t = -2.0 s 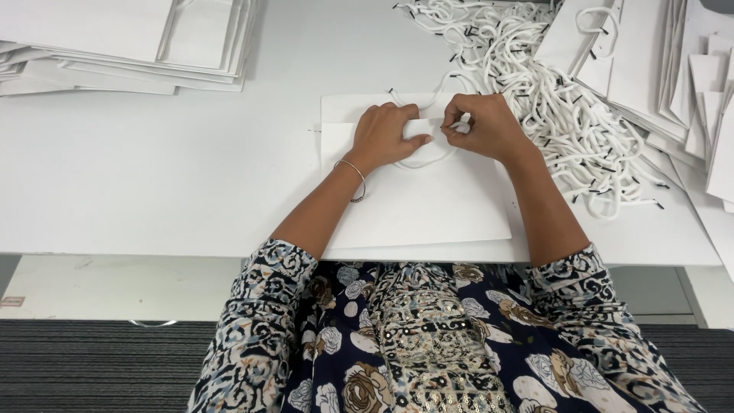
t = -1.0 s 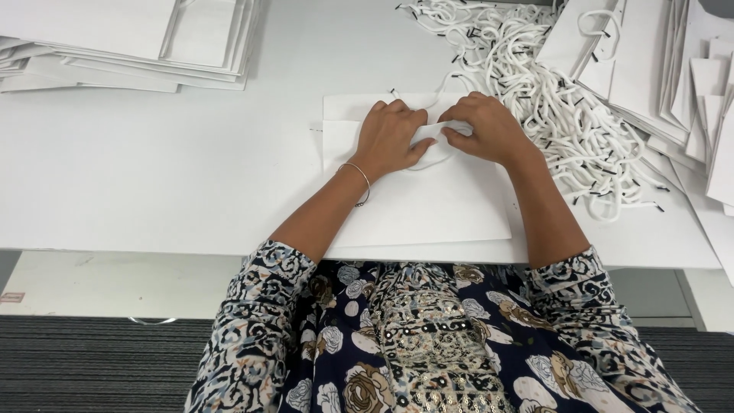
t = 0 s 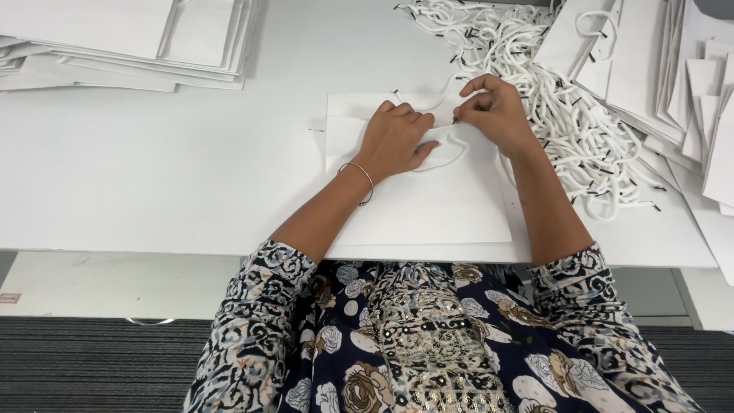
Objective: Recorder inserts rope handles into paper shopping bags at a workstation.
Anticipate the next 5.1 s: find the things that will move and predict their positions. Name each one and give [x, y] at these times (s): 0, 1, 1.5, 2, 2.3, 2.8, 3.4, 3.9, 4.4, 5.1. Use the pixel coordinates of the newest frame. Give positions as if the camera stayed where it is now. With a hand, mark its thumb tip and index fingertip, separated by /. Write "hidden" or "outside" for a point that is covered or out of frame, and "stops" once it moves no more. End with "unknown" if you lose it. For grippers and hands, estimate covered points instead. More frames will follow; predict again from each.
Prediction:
white paper bag with round logo: [417, 176] [417, 176] [414, 173] [407, 164] [379, 124] [350, 90] [393, 74] [375, 43] outside outside
white rope handle with black tips: [438, 164] [444, 156] [442, 157] [440, 155] [412, 156] [380, 122] [377, 99] [377, 82] hidden hidden
white rope handle with black tips: [438, 99] [438, 99] [436, 97] [445, 84] [505, 39] hidden hidden hidden hidden hidden
left hand: [435, 145]/[424, 129] [435, 144]/[419, 129] [429, 160]/[422, 121] [420, 149]/[427, 130] [400, 122]/[408, 117] [366, 90]/[369, 84] [328, 80]/[293, 60] [347, 84]/[316, 52] outside/[44, 0] [97, 17]/[27, 26]
right hand: [460, 115]/[464, 97] [475, 135]/[477, 140] [468, 80]/[465, 76] [459, 85]/[461, 83] [506, 56]/[518, 33] [438, 77]/[434, 89] [441, 91]/[438, 89] [440, 88]/[428, 88] [443, 94]/[428, 92] [444, 97]/[438, 86]

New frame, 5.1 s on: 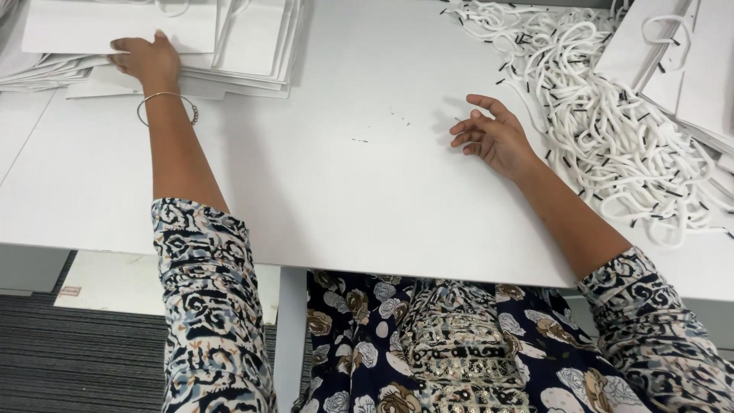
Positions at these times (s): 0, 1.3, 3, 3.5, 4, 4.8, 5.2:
white paper bag with round logo: [120, 25] outside stops
white paper bag with round logo: hidden outside hidden hidden [465, 177] [452, 184] [452, 183]
white rope handle with black tips: hidden hidden hidden hidden hidden [575, 144] [630, 131]
left hand: [160, 37]/[104, 45] [507, 245]/[519, 204] [504, 245]/[515, 203] [499, 221]/[503, 190] [405, 96]/[391, 85] [428, 185]/[418, 126] [428, 176]/[421, 129]
right hand: [475, 111]/[469, 100] [722, 170]/outside unknown

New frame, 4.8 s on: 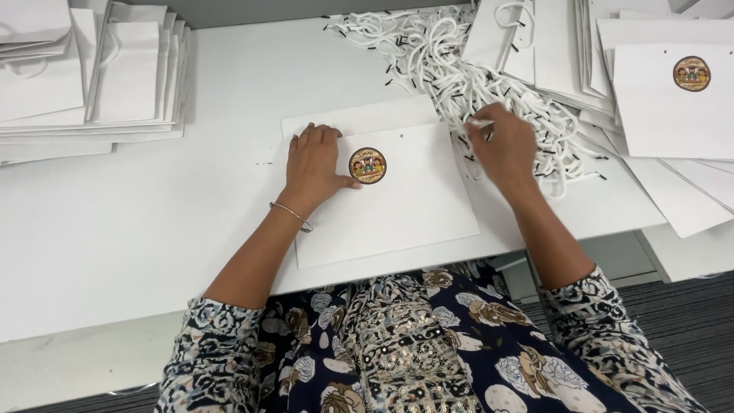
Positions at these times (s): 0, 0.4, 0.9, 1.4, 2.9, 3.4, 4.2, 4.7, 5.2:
white rope handle with black tips: [479, 126] [524, 106] [529, 88] [438, 176] [417, 177] [418, 179] [409, 174] stops
left hand: [358, 191]/[335, 136] [356, 182]/[337, 139] [358, 185]/[335, 142] [358, 184]/[338, 141] [347, 171]/[342, 141] [342, 157]/[344, 140] [342, 152]/[336, 135] [345, 148]/[344, 140] [347, 147]/[341, 137]
right hand: [469, 125]/[478, 120] [539, 84]/[541, 78] [550, 34]/[560, 46] [358, 197]/[358, 190] [348, 155]/[358, 151] [345, 153]/[354, 150] [359, 159]/[344, 141] [368, 162]/[352, 146] [377, 148]/[354, 133]

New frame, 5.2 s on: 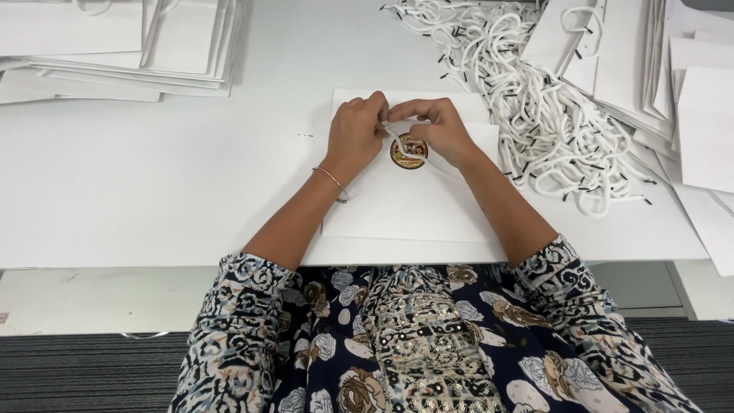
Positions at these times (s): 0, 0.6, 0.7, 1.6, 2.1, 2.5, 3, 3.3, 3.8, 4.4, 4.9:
white paper bag with round logo: [413, 172] [409, 171] [408, 170] [412, 189] [411, 188] [407, 177] [408, 173] stops
white rope handle with black tips: [436, 165] [429, 161] [429, 159] [465, 150] [387, 223] [387, 220] [396, 209] [424, 162] [426, 160] stops
left hand: [383, 130]/[380, 119] [371, 128]/[370, 116] [371, 128]/[369, 115] [408, 125]/[401, 119] [439, 217]/[419, 137] [420, 156]/[415, 121] [426, 155]/[418, 121] [427, 155]/[418, 118] [427, 156]/[419, 116] [428, 158]/[422, 119] [425, 141]/[431, 142]
right hand: [413, 135]/[392, 117] [399, 143]/[402, 140] [404, 141]/[407, 140] [429, 124]/[428, 129] [481, 74]/[471, 74] [413, 221]/[400, 211] [397, 238]/[397, 230] [449, 139]/[448, 127] [452, 127]/[453, 121] [443, 133]/[444, 128] [442, 144]/[441, 126]

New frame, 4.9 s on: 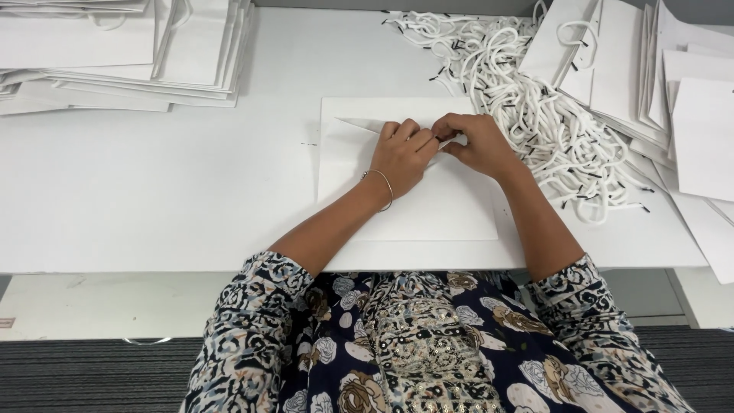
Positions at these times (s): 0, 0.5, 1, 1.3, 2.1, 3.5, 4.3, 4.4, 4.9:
white paper bag with round logo: [407, 176] [406, 175] [407, 174] [407, 173] [409, 172] [413, 168] stops
white rope handle with black tips: [429, 165] [427, 165] [426, 166] [430, 191] [432, 180] [389, 170] [434, 176] stops
white rope handle with black tips: hidden hidden hidden hidden hidden hidden [526, 76] [519, 72] [533, 15]
left hand: [424, 147]/[430, 148] [421, 146]/[427, 146] [424, 148]/[422, 143] [422, 147]/[420, 142] [430, 156]/[429, 155] [392, 134]/[367, 137] [364, 152]/[365, 136] stops
right hand: [441, 150]/[440, 132] [440, 147]/[439, 133] [440, 153]/[456, 145] [444, 169]/[451, 170] [439, 163]/[440, 136] [433, 186]/[454, 177] [522, 74]/[531, 65] [514, 70]/[524, 64] outside

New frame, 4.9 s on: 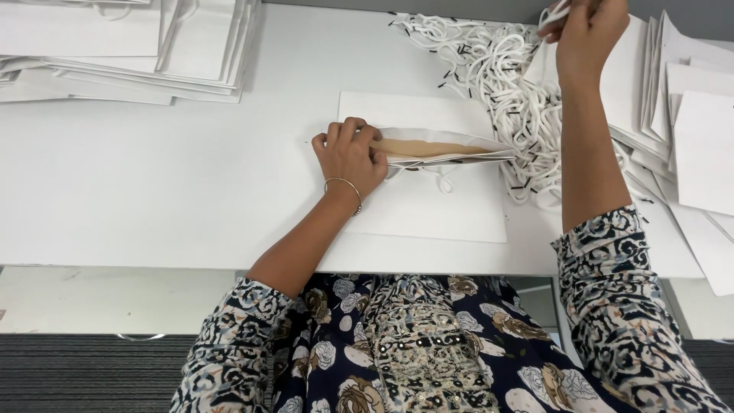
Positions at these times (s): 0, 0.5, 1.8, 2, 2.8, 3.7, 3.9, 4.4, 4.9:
white rope handle with black tips: [550, 23] [461, 76] [456, 125] [451, 118] [452, 107] [436, 112] stops
left hand: [374, 154]/[375, 140] [374, 154]/[376, 142] [376, 155]/[379, 157] [376, 155]/[379, 157] [377, 155]/[380, 156] [377, 154]/[382, 153] stops
right hand: outside [465, 33]/[455, 48] [450, 143]/[437, 130] [444, 119]/[444, 117] [435, 99]/[436, 91] [392, 130]/[395, 127] [394, 131]/[394, 129] [400, 151]/[390, 131] [399, 146]/[394, 141]

